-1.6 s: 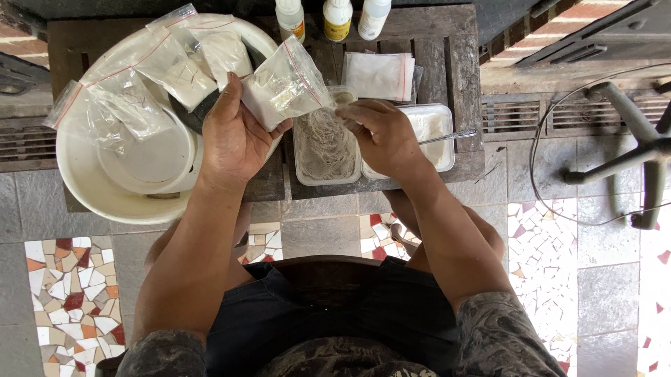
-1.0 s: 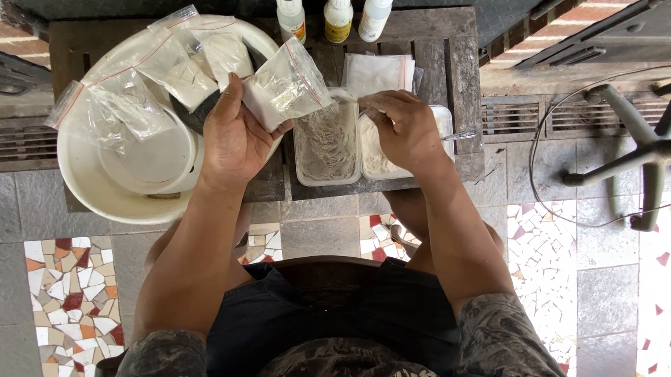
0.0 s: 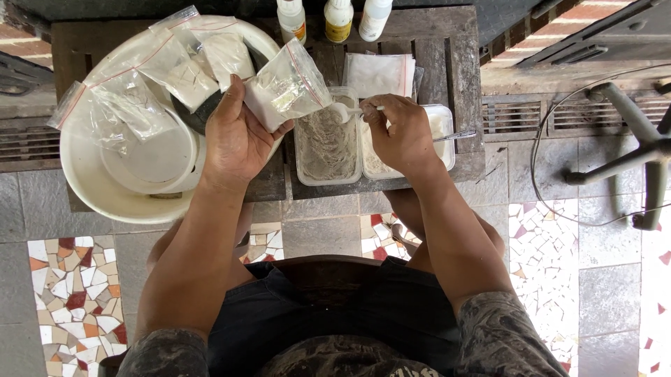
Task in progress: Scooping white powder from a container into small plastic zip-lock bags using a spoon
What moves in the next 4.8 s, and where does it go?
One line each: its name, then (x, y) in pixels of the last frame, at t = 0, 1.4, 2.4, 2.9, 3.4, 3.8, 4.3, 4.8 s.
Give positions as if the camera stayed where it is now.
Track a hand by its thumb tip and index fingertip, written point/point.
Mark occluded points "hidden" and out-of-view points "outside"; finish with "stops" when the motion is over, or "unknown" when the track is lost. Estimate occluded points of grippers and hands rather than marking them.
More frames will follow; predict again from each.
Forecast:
small zip-lock bag of powder: (284, 86) (295, 107) (309, 112) (284, 94) (280, 93) (281, 93) (286, 96) (287, 95)
white plastic spoon: (359, 111) (406, 94) (367, 107) (404, 85) (356, 109) (345, 113) (358, 110) (358, 105)
left hand: (229, 76)/(266, 79) (252, 83)/(273, 96) (262, 87)/(288, 98) (233, 77)/(263, 89) (228, 73)/(257, 85) (232, 75)/(260, 85) (238, 76)/(266, 86) (237, 76)/(265, 85)
right hand: (365, 106)/(366, 109) (454, 81)/(442, 95) (393, 104)/(379, 108) (457, 82)/(441, 87) (373, 104)/(363, 102) (354, 113)/(349, 111) (371, 108)/(361, 107) (372, 102)/(362, 103)

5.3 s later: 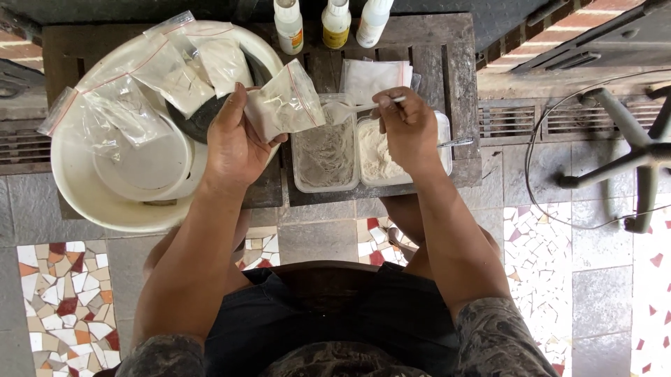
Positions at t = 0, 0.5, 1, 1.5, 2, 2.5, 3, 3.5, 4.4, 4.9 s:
small zip-lock bag of powder: (284, 103) (285, 103) (299, 116) (308, 119) (293, 113) (290, 109) (320, 120) (331, 119) (341, 133) (336, 138)
white plastic spoon: (365, 106) (392, 96) (402, 98) (372, 113) (399, 97) (353, 118) hidden hidden hidden (392, 115)
left hand: (236, 85)/(263, 91) (242, 83)/(265, 93) (260, 91)/(276, 106) (261, 93)/(288, 104) (245, 89)/(271, 103) (240, 88)/(268, 97) (275, 109)/(295, 107) (294, 115)/(310, 113) (334, 164)/(335, 146) (339, 161)/(337, 146)
right hand: (387, 99)/(376, 100) (427, 83)/(410, 92) (433, 86)/(420, 93) (391, 113)/(378, 117) (449, 94)/(430, 96) (358, 123)/(353, 119) (339, 140)/(351, 121) (367, 110)/(373, 126) (368, 130)/(373, 133) (352, 142)/(357, 143)

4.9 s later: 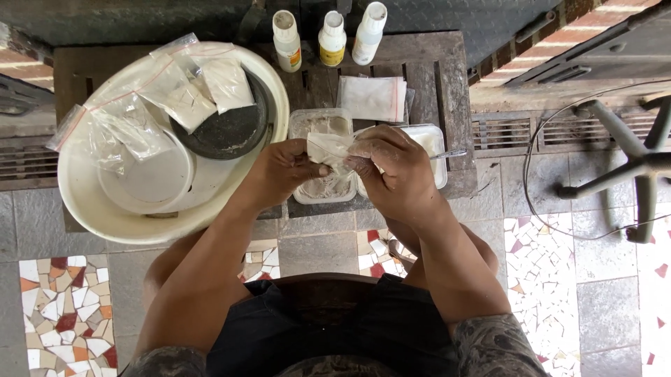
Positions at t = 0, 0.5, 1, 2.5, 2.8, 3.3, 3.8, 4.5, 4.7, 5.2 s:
small zip-lock bag of powder: (330, 150) (332, 146) (324, 153) (318, 131) (319, 133) (313, 140) (313, 148) (312, 152) (307, 149) (290, 134)
left hand: (334, 172)/(332, 158) (308, 141)/(316, 140) (277, 122)/(323, 120) (280, 122)/(294, 117) (274, 117)/(292, 117) (272, 116)/(294, 122) (279, 114)/(300, 129) (294, 131)/(290, 140) (288, 127)/(285, 135) (268, 113)/(267, 125)
right hand: (345, 153)/(349, 154) (351, 152)/(352, 153) (336, 168)/(335, 170) (343, 137)/(352, 137) (350, 136)/(352, 137) (334, 154)/(340, 151) (336, 162)/(330, 164) (335, 171)/(325, 157) (367, 132)/(362, 110) (351, 133)/(351, 130)

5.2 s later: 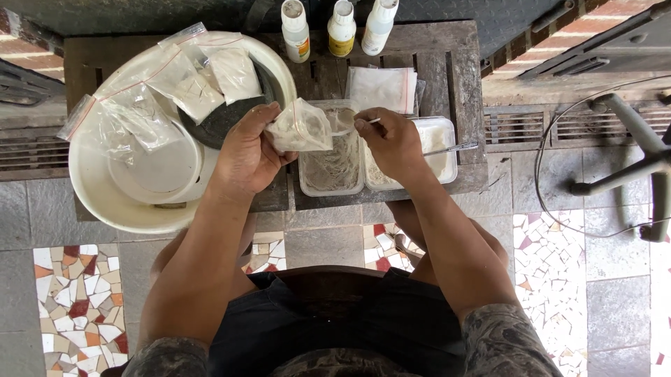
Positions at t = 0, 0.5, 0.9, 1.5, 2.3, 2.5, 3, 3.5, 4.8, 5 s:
small zip-lock bag of powder: (300, 127) (297, 123) (297, 124) (297, 124) (296, 122) (298, 123) (306, 129) (314, 131) (294, 119) (295, 119)
white plastic spoon: (362, 119) (364, 115) (363, 116) (360, 119) (387, 109) (417, 105) (413, 113) (380, 134) (365, 115) (372, 120)
left hand: (277, 105)/(276, 117) (275, 103)/(275, 115) (272, 103)/(272, 115) (271, 104)/(271, 116) (270, 105)/(271, 117) (271, 109)/(270, 122) (279, 116)/(279, 126) (286, 114)/(286, 128) (270, 101)/(269, 117) (271, 102)/(269, 117)
right hand: (361, 127)/(361, 124) (378, 109)/(377, 108) (370, 112)/(372, 111) (370, 110)/(371, 113) (414, 92)/(406, 99) (459, 83)/(442, 96) (448, 96)/(437, 111) (382, 131)/(381, 134) (382, 103)/(378, 112) (391, 102)/(389, 111)

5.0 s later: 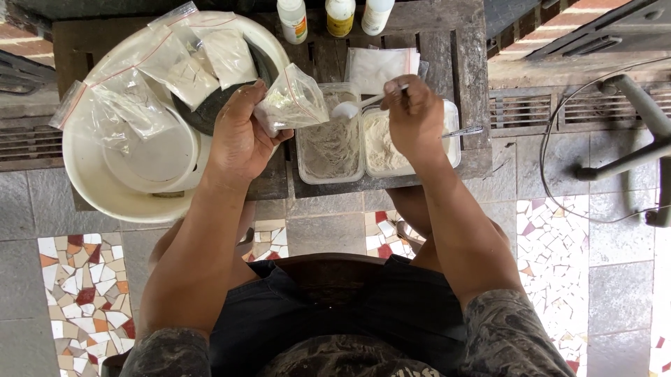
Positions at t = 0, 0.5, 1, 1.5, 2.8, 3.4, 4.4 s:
small zip-lock bag of powder: (291, 102) (294, 103) (296, 103) (296, 103) (313, 120) (311, 116) (304, 107)
white plastic spoon: (370, 101) (357, 114) (367, 113) (375, 108) (393, 103) (414, 92) (412, 84)
left hand: (265, 84)/(263, 100) (266, 86)/(265, 102) (267, 87)/(267, 102) (267, 84)/(267, 99) (290, 101)/(285, 119) (286, 98)/(280, 113) (269, 89)/(276, 116)
right hand: (391, 82)/(389, 92) (362, 108)/(366, 110) (385, 95)/(386, 102) (402, 81)/(393, 92) (427, 81)/(423, 98) (456, 64)/(450, 80) (462, 70)/(453, 80)

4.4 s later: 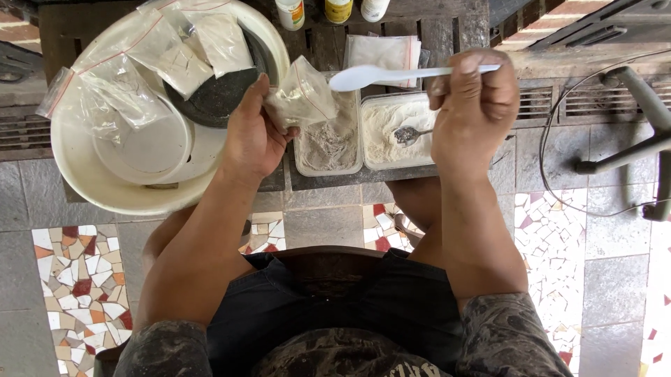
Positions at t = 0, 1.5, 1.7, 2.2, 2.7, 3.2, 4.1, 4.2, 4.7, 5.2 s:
small zip-lock bag of powder: (301, 96) (282, 90) (281, 89) (280, 87) (284, 87) (284, 85) (310, 105) (312, 103) stops
white plastic spoon: (413, 73) (353, 100) (362, 89) (361, 91) (358, 96) (382, 84) (397, 79) (392, 82) (368, 89) (368, 92)
left hand: (264, 77)/(272, 106) (257, 69)/(270, 84) (256, 70)/(268, 85) (254, 69)/(269, 82) (256, 68)/(271, 82) (256, 77)/(268, 90) (280, 86)/(282, 99) (280, 88)/(284, 100) (272, 89)/(286, 102) (273, 81)/(288, 100)
right hand: (466, 59)/(456, 69) (367, 86)/(370, 92) (382, 77)/(383, 84) (380, 78)/(380, 83) (374, 82)/(375, 89) (412, 65)/(407, 74) (433, 59)/(427, 72) (424, 65)/(417, 77) (402, 78)/(394, 86) (401, 82)/(398, 95)

